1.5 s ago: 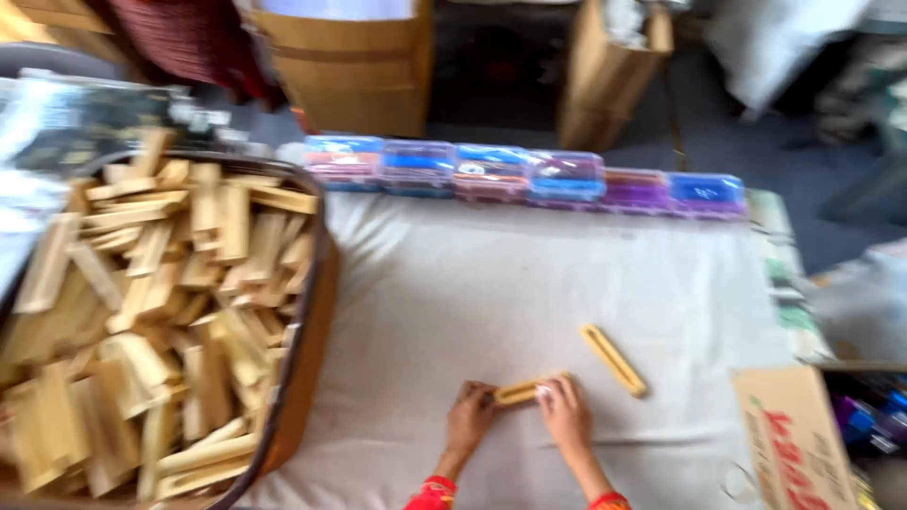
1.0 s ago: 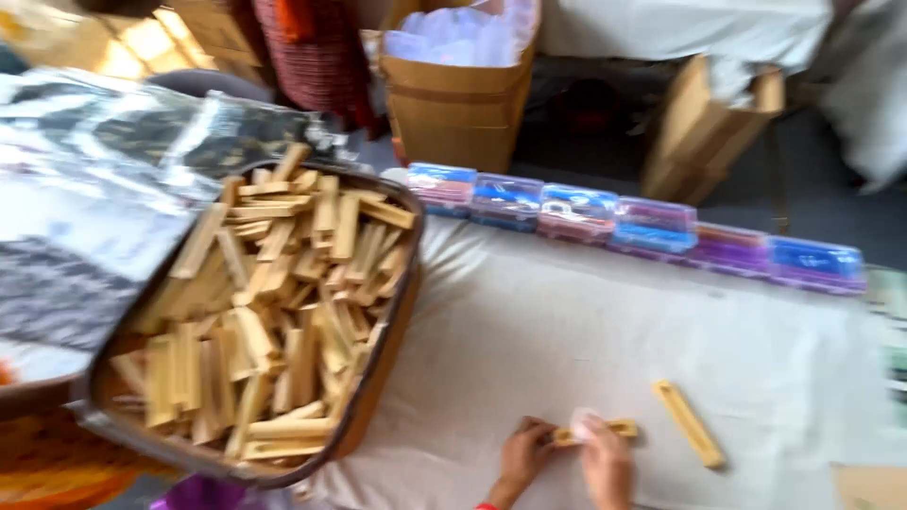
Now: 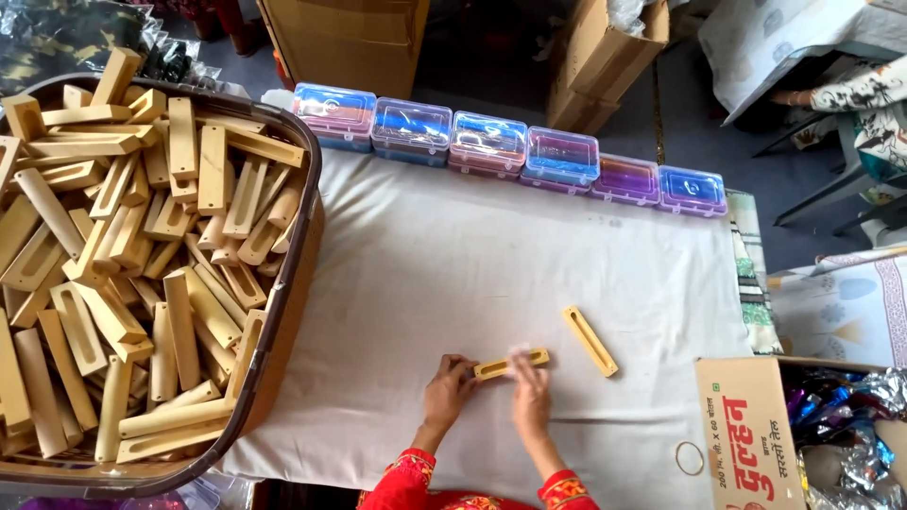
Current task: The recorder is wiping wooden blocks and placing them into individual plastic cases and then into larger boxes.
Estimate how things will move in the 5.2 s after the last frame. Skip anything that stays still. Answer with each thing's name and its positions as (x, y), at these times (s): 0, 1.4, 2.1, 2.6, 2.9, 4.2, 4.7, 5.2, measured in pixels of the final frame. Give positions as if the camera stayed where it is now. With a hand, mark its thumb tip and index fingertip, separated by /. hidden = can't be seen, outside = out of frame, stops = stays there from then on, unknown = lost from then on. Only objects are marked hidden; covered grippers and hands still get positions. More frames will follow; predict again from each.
small white wiping cloth: (519, 357) (531, 352) (532, 353) (520, 370) (550, 360) (546, 363) (551, 355) (554, 357)
right hand: (519, 380)/(509, 357) (526, 368)/(520, 345) (534, 373)/(525, 346) (517, 394)/(508, 367) (553, 377)/(544, 351) (547, 382)/(539, 356) (545, 374)/(538, 349) (549, 372)/(545, 349)

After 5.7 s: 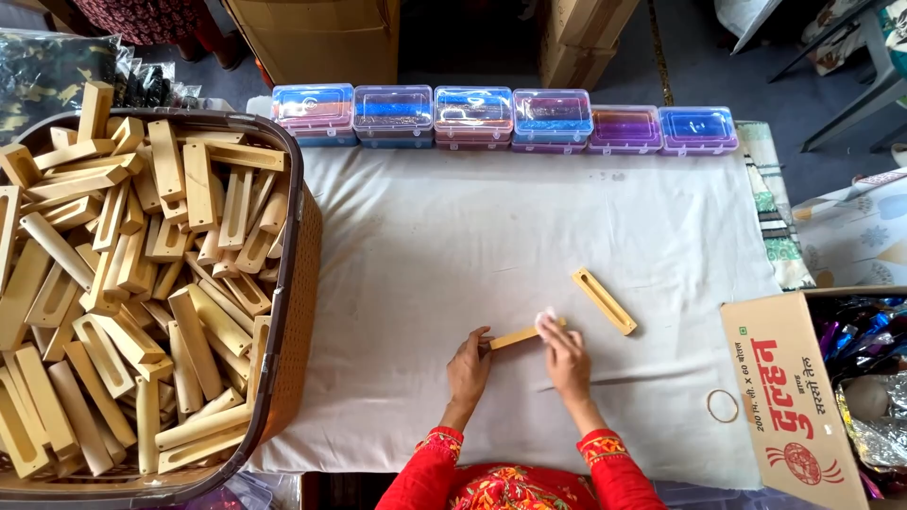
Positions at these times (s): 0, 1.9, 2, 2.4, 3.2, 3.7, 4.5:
slotted wooden block: (604, 300) (610, 294) (609, 299) (600, 323) (520, 337) stops
small white wiping cloth: (546, 322) (725, 348) stops
right hand: (549, 339)/(539, 320) (616, 318)/(632, 296) (617, 323)/(628, 302) (624, 330)/(618, 320) (534, 348)/(536, 326) (541, 349)/(539, 326) (544, 344)/(541, 323)

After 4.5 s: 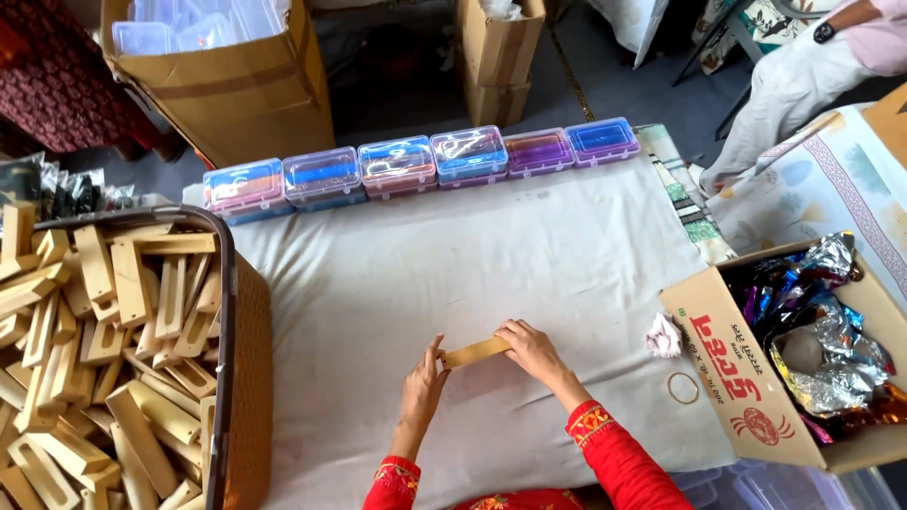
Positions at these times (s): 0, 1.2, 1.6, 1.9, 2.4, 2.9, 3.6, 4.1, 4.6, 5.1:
orange and silver foil sheet: (829, 380) (815, 355) (828, 342) (853, 359) (698, 305) (493, 383) (456, 422) (465, 420) (472, 412) (470, 414)
right hand: (505, 354)/(497, 335) (735, 344)/(742, 340) (774, 330)/(776, 334) (801, 327)/(804, 330) (636, 326)/(639, 328) (470, 409)/(468, 393) (825, 337)/(859, 333) (849, 324)/(838, 325) (777, 346)/(795, 348) (656, 303)/(667, 285)

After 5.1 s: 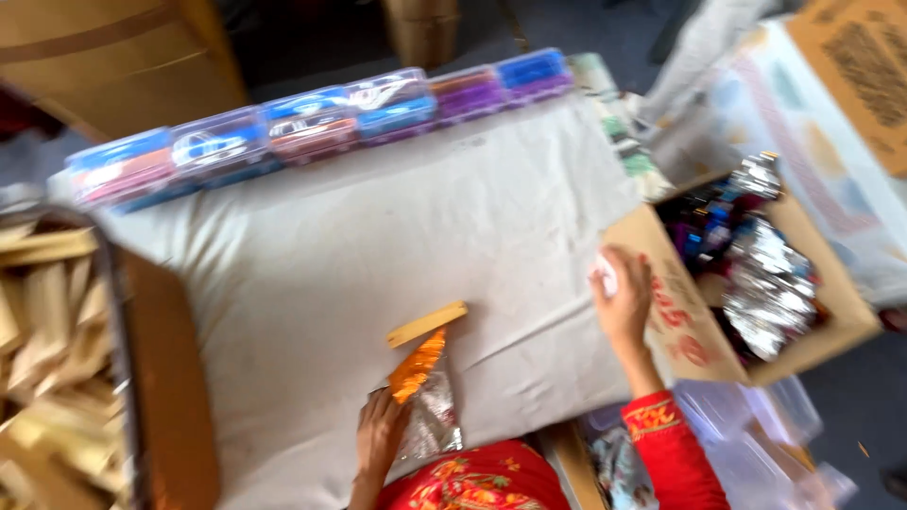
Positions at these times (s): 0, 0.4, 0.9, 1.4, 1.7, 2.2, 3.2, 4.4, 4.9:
slotted wooden block: (427, 324) (430, 324) (480, 296) (428, 368) (436, 372) (424, 355) (429, 354) (428, 345) (432, 344)
orange and silver foil sheet: (424, 399) (402, 408) (412, 348) (417, 325) (411, 306) (411, 306) (404, 319) stops
left hand: (408, 408)/(400, 398) (398, 414)/(369, 391) (417, 360)/(384, 316) (425, 325)/(399, 296) (427, 317)/(420, 304) (388, 313)/(390, 302) (387, 333)/(380, 332) (422, 380)/(400, 347) (411, 366)/(404, 356)
right hand: (594, 270)/(604, 251) (447, 334)/(428, 310) (483, 314)/(487, 290) (451, 369)/(436, 351) (455, 372)/(439, 355) (442, 362)/(432, 342) (446, 358)/(435, 334) (448, 352)/(432, 328) (438, 354)/(435, 322)

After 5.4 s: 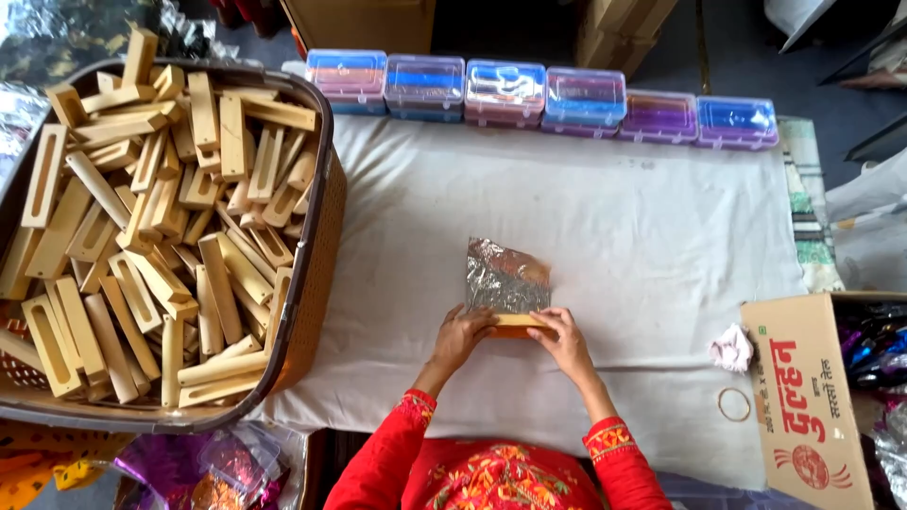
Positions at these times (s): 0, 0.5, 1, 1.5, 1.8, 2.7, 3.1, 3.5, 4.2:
orange and silver foil sheet: (507, 283) (520, 316) (522, 314) (526, 317) (513, 311) (512, 306) (508, 306) (508, 308) (509, 296)
left hand: (494, 331)/(496, 319) (485, 319)/(481, 315) (504, 330)/(512, 321) (508, 323)/(508, 314) (502, 321)/(497, 321) (494, 329)/(497, 301) (483, 325)/(487, 301) (480, 323)/(473, 302) (481, 306)/(478, 300)
right hand: (529, 329)/(532, 310) (528, 320)/(530, 314) (533, 313)/(538, 305) (550, 318)/(556, 308) (516, 336)/(522, 322) (528, 328)/(520, 301) (521, 325)/(530, 302) (521, 325)/(534, 298) (528, 309)/(540, 294)

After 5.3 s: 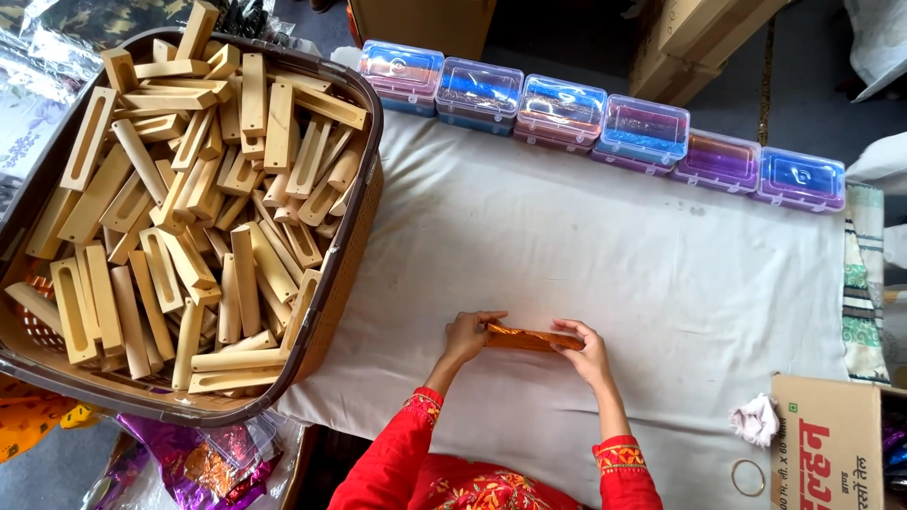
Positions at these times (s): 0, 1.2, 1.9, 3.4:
orange and silver foil sheet: (531, 339) (537, 345) (540, 344) (462, 291)
left hand: (492, 333)/(506, 315) (517, 338)/(531, 335) (522, 343)/(534, 321) (446, 292)/(428, 286)
right hand: (553, 343)/(554, 321) (551, 353)/(547, 338) (543, 353)/(549, 333) (569, 366)/(588, 347)

